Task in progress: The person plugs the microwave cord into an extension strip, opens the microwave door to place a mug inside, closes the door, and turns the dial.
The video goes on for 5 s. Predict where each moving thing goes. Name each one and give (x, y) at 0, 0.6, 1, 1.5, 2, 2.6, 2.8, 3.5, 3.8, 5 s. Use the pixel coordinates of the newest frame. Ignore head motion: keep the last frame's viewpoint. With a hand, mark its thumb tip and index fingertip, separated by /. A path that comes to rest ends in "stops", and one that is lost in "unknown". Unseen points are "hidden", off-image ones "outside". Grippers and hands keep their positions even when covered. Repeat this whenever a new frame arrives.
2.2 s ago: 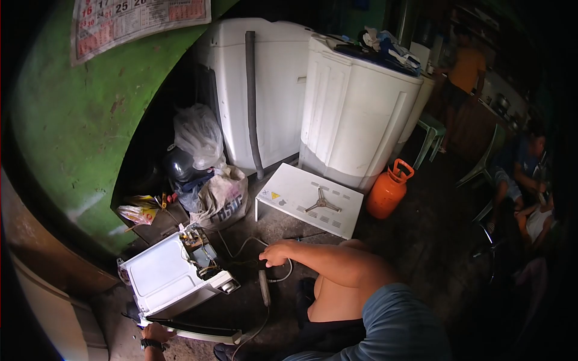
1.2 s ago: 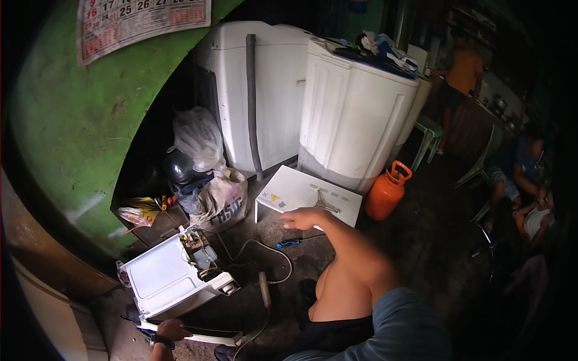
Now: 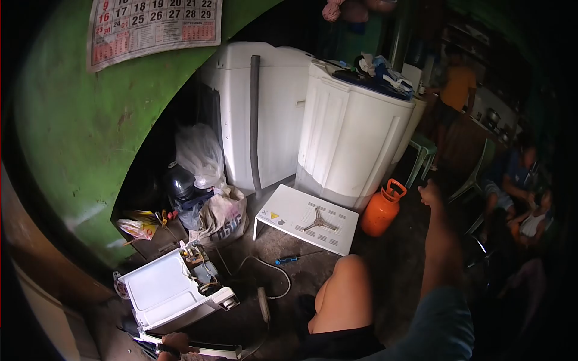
white mug: hidden hidden hidden hidden (474, 131) (474, 131) (474, 131) (473, 182) (417, 204) (202, 340)
white microwave door: (193, 347) (193, 348) (193, 346) (194, 347) (193, 347) (196, 347) (197, 347) (189, 348) (178, 346) (178, 346)
left hand: (199, 353)/(186, 343) (198, 352)/(187, 344) (198, 353)/(187, 343) (198, 352)/(187, 342) (199, 351)/(188, 340) (198, 351)/(187, 341) (198, 351)/(187, 342) (202, 350)/(189, 342) (217, 340)/(208, 330) (230, 347)/(199, 333)
right hand: (421, 188)/(429, 180) (422, 174)/(428, 172) (425, 172)/(433, 171) (427, 169)/(433, 170) (432, 169)/(436, 171) (450, 165)/(457, 170) (457, 162)/(472, 167) (470, 163)/(479, 158) (420, 195)/(433, 183) (220, 327)/(212, 313)

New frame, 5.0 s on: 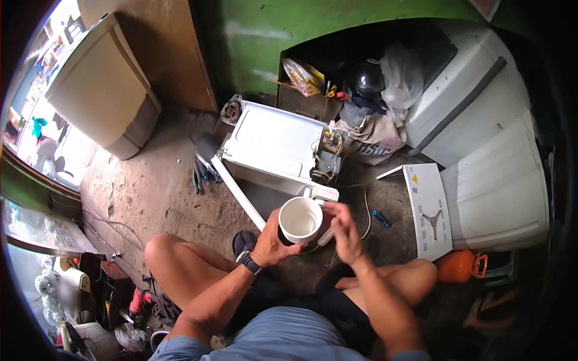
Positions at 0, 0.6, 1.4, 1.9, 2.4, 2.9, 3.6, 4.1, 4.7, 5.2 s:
white mug: (300, 220) (313, 240) (273, 198) (269, 176) hidden hidden hidden hidden hidden hidden
white microwave door: (239, 194) (239, 194) (239, 199) (237, 197) (235, 197) (235, 198) (237, 200) (236, 202) (235, 201) (251, 190)
left hand: (306, 246)/(294, 208) (298, 266)/(312, 226) (246, 222)/(249, 203) (250, 207)/(247, 207) (249, 217)/(249, 212) (250, 215)/(250, 212) (250, 213)/(249, 211) (249, 213)/(247, 210) (247, 209)/(247, 207) (262, 198)/(258, 180)
right hand: (328, 224)/(328, 204) (335, 232)/(334, 231) (290, 208)/(293, 214) (280, 179)/(281, 181) (279, 175)/(280, 174) unknown

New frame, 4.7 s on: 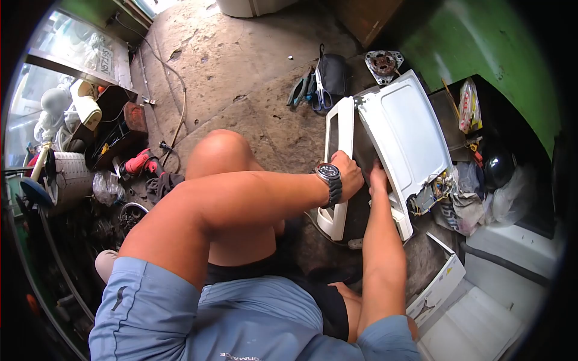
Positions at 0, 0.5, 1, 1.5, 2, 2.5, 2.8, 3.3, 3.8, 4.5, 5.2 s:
white mug: hidden hidden hidden hidden (374, 162) (361, 198) (363, 203) (359, 196) (362, 181) hidden hidden
white microwave door: (338, 166) (353, 167) (355, 165) (336, 169) stops
left hand: (344, 186)/(344, 182) (365, 189)/(379, 170) (369, 187)/(386, 164) (361, 173)/(364, 169) (360, 173)/(361, 167) (361, 186)/(351, 137) (353, 187)/(348, 134) (347, 187)/(346, 135) (338, 189)/(336, 134) (340, 187)/(340, 132) (342, 187)/(341, 132)
right hand: (377, 160)/(376, 160) (355, 230)/(355, 227) (347, 220)/(347, 218) (376, 167)/(375, 166) (375, 173)/(368, 174) (362, 219)/(357, 222) (364, 224)/(358, 227) (358, 216)/(352, 220) (360, 199)/(355, 201) (387, 157)/(383, 155) (383, 156)/(378, 155)

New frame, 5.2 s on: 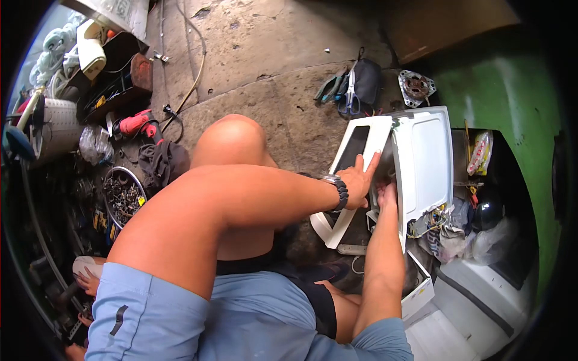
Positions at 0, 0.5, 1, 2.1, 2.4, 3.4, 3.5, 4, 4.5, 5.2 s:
white microwave door: (352, 179) (372, 180) (382, 176) stops
white microwave dial: (376, 232) (376, 232) (376, 232) (376, 232) (376, 234) (381, 240) (381, 240) (383, 242) stops
left hand: (363, 204)/(377, 151) (386, 207)/(398, 157) (402, 209)/(413, 160) (333, 313)/(337, 305) (320, 313)/(322, 306) (318, 284)/(325, 278) (318, 284)/(325, 277) (320, 286)/(328, 279) (319, 284)/(326, 277) (326, 290)/(331, 283)
right hand: (393, 175)/(388, 172) (384, 238)/(365, 227) (378, 228)/(374, 219) (369, 238)/(365, 237) (376, 233)/(372, 232) (379, 234)/(376, 231) (379, 234)/(376, 231) (380, 234)/(376, 231) (373, 236)/(373, 234) (371, 292)/(373, 283)

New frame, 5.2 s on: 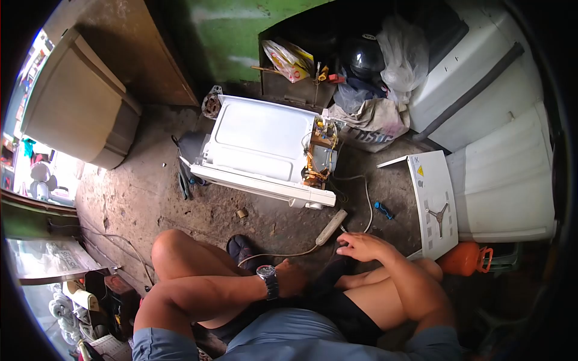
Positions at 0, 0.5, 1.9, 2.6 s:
left hand: (298, 291)/(301, 282) (292, 290)/(295, 278) (287, 289)/(290, 279) (279, 266)/(279, 254)

